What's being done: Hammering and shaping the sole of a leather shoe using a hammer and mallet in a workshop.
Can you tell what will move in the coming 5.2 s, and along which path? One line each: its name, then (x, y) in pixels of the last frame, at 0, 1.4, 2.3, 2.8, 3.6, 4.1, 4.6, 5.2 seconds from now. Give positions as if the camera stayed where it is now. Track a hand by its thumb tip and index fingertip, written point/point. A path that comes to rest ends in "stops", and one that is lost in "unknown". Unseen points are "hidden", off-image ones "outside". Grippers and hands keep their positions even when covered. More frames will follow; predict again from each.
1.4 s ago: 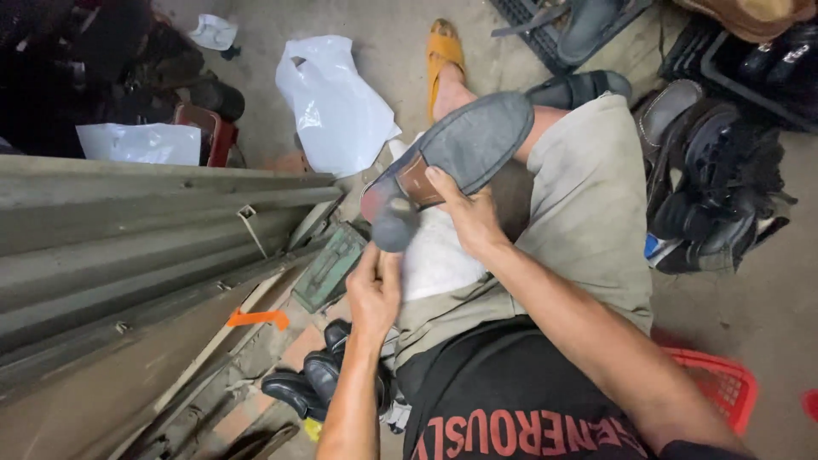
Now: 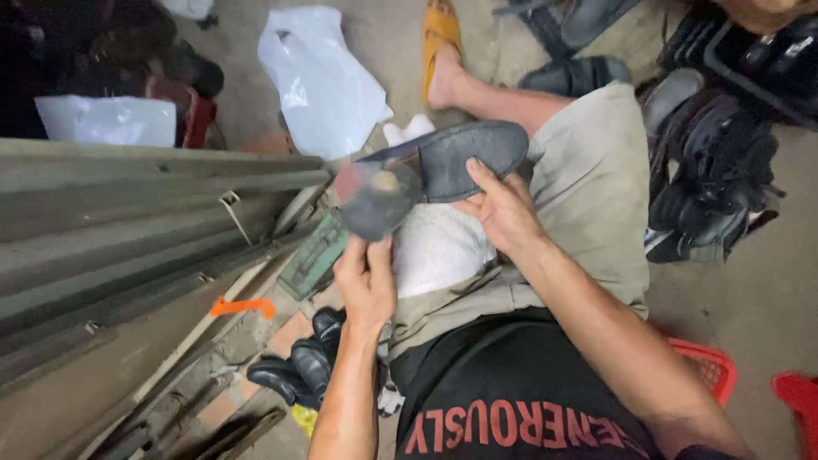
black leather shoe with brown and red sole: (437, 164) (408, 178) (399, 169) (401, 175) (404, 182) (409, 175) (350, 228) (355, 275)
rubber mallet with wooden handle: (378, 208) (353, 191) (378, 249) (373, 221) (363, 169) (400, 183) (324, 256) (318, 306)
left hand: (379, 242)/(386, 252) (355, 223)/(363, 244) (378, 269)/(382, 282) (375, 249)/(376, 274) (359, 191)/(369, 196) (400, 207)/(399, 206) (332, 286)/(342, 308) (330, 336)/(344, 340)
right hand: (472, 167)/(476, 173) (435, 193)/(440, 155) (436, 190)/(446, 159) (436, 208)/(445, 167) (437, 214)/(445, 166) (434, 214)/(443, 164) (391, 262)/(386, 210) (394, 319)/(393, 256)

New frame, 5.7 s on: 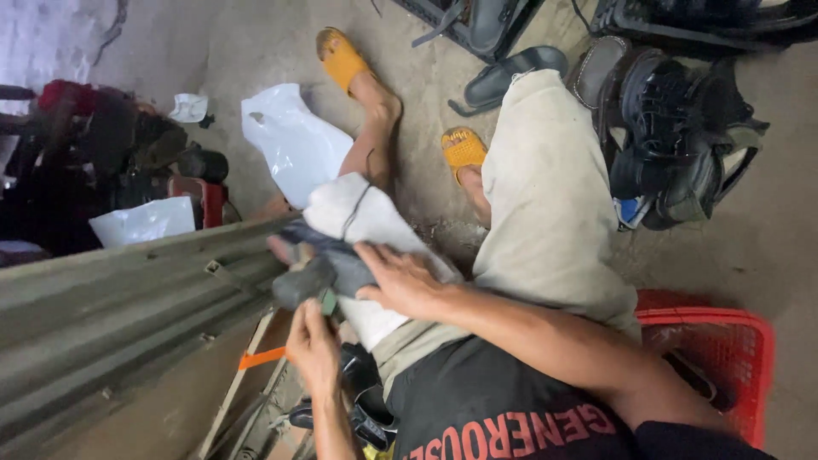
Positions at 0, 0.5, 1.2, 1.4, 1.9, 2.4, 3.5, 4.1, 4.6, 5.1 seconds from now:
black leather shoe with brown and red sole: (332, 259) (355, 238) (370, 216) (374, 212) (370, 210) (365, 224) (365, 233) (372, 231) (373, 235) (365, 234)
rubber mallet with wooden handle: (303, 285) (339, 254) (342, 229) (311, 230) (335, 214) (340, 232) (354, 238) (348, 243) (359, 269) (341, 270)
left hand: (311, 307)/(326, 315) (343, 277)/(350, 279) (340, 253)/(350, 274) (326, 248)/(343, 267) (341, 236)/(348, 251) (344, 258)/(351, 275) (348, 273)/(354, 284) (347, 277)/(345, 275) (355, 301)/(359, 316) (339, 295)/(346, 292)
right hand: (358, 294)/(355, 244) (378, 261)/(387, 220) (382, 230)/(393, 208) (402, 226)/(407, 199) (405, 230)/(403, 196) (397, 238)/(397, 206) (393, 252)/(384, 208) (382, 251)/(376, 204) (384, 250)/(380, 204) (377, 244)/(374, 204)

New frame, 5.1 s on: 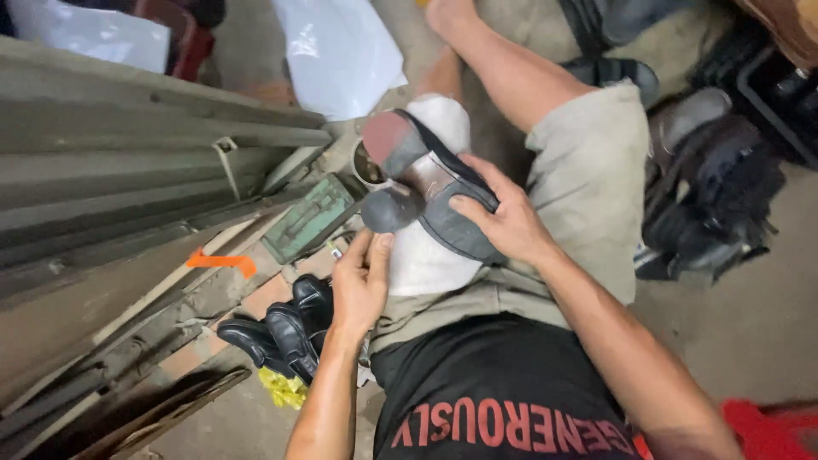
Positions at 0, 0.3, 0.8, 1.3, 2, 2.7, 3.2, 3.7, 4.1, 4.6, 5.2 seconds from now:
black leather shoe with brown and red sole: (435, 183) (420, 139) (426, 142) (426, 122) (437, 104) (451, 112) (455, 124) (451, 145) (437, 174) (415, 158) (398, 143)
rubber mallet with wooden handle: (390, 211) (381, 179) (358, 181) (395, 192) (362, 169) (390, 204) (379, 212) (371, 211) (359, 205) (317, 216) (368, 170)
left hand: (381, 238)/(385, 236) (377, 209)/(378, 228) (360, 205)/(364, 221) (384, 222)/(387, 220) (362, 205)/(355, 228) (375, 241)/(375, 254) (370, 235)/(371, 216) (370, 238)/(369, 260) (354, 236)/(358, 238) (346, 250)/(344, 268) (354, 214)/(355, 237)
right hand: (447, 201)/(457, 153) (431, 153)/(455, 117) (438, 135)/(446, 148) (438, 138)/(456, 157) (444, 78)/(440, 85) (472, 71)/(477, 90) (500, 75)/(502, 74) (515, 103)/(523, 102) (508, 151)/(507, 144) (470, 163)/(477, 145) (423, 153)/(433, 130)

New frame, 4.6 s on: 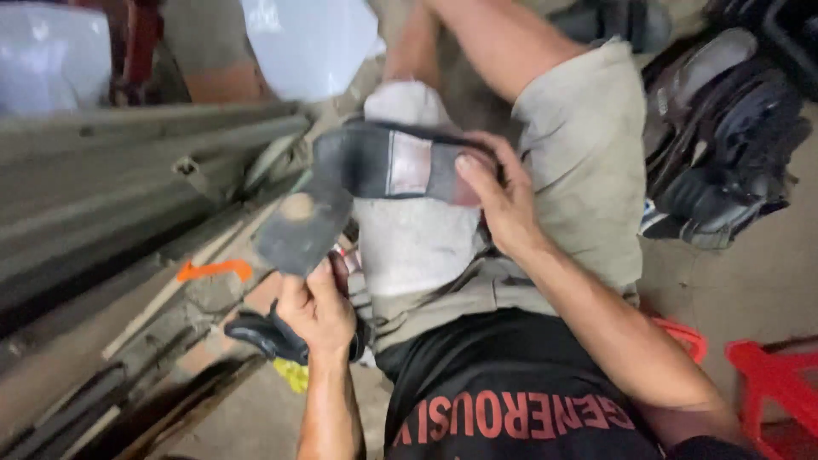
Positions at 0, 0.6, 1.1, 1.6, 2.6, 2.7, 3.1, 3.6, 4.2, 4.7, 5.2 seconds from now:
black leather shoe with brown and red sole: (403, 162) (382, 153) (385, 159) (377, 170) (389, 162) (381, 163) (381, 160) (384, 171) (408, 93) (405, 102) (416, 89)
rubber mallet with wooden handle: (304, 230) (352, 181) (356, 191) (280, 268) (360, 222) (310, 257) (368, 202) (401, 228) (274, 221) (349, 207) (379, 203)
left hand: (340, 262)/(341, 281) (343, 231)/(347, 255) (349, 229)/(352, 249) (340, 273)/(359, 304) (364, 262)/(373, 270) (345, 277)/(365, 308) (356, 255)/(370, 273) (395, 263)/(405, 260) (321, 249)/(348, 285) (341, 247)/(350, 272) (366, 252)/(368, 272)
right hand: (464, 165)/(470, 141) (410, 165)/(420, 132) (403, 246)/(409, 151) (414, 237)/(409, 157) (411, 220)/(424, 147) (398, 213)/(409, 146) (418, 224)/(417, 155) (341, 172)/(357, 137) (400, 67)/(427, 43) (393, 65)/(418, 50) (415, 65)/(437, 48)

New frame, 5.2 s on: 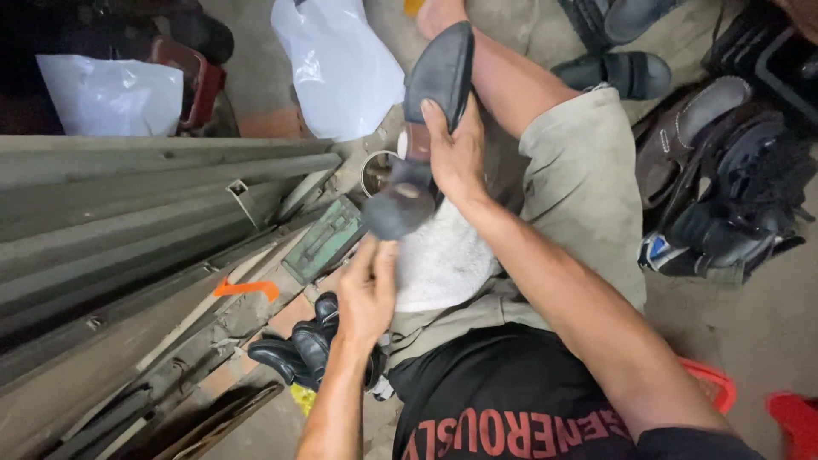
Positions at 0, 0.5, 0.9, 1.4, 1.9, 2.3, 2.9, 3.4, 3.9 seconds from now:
black leather shoe with brown and red sole: (432, 121) (451, 125) (508, 135) (500, 119) (530, 115) (591, 109) (608, 155) (627, 206) (479, 184)
rubber mallet with wooden handle: (396, 212) (354, 241) (435, 219) (403, 208) (436, 206) (423, 220) (417, 290) hidden hidden
left hand: (383, 254)/(384, 273) (377, 259)/(385, 283) (410, 261)/(412, 262) (417, 230)/(417, 248) (428, 235)/(429, 224) (405, 258)/(397, 239) (407, 305)/(411, 296) (376, 277)/(370, 268) (483, 261)/(444, 207)
right hand: (430, 102)/(450, 89) (446, 109)/(481, 89) (514, 124)/(520, 114) (504, 109)/(510, 102) (536, 106)/(547, 100) (616, 107)/(609, 105) (552, 55)/(544, 57) (635, 219)/(649, 199) (494, 238)/(493, 196)

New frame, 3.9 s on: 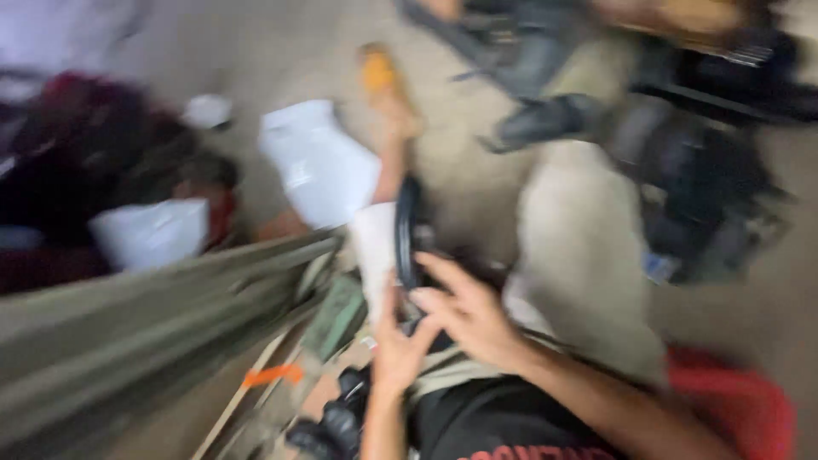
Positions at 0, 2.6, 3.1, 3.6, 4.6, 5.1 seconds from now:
black leather shoe with brown and red sole: (412, 249) (610, 139) (593, 180) (698, 227) (432, 266) (460, 250)
left hand: (437, 314)/(397, 273) (475, 364)/(474, 354) (376, 355)/(386, 349) (324, 261)/(297, 253) (422, 101)/(426, 98) unknown
right hand: (423, 294)/(421, 257) (629, 130)/(632, 105) (635, 252)/(653, 264) (707, 304)/(723, 298) (524, 276)/(528, 274) (723, 432)/(722, 440)

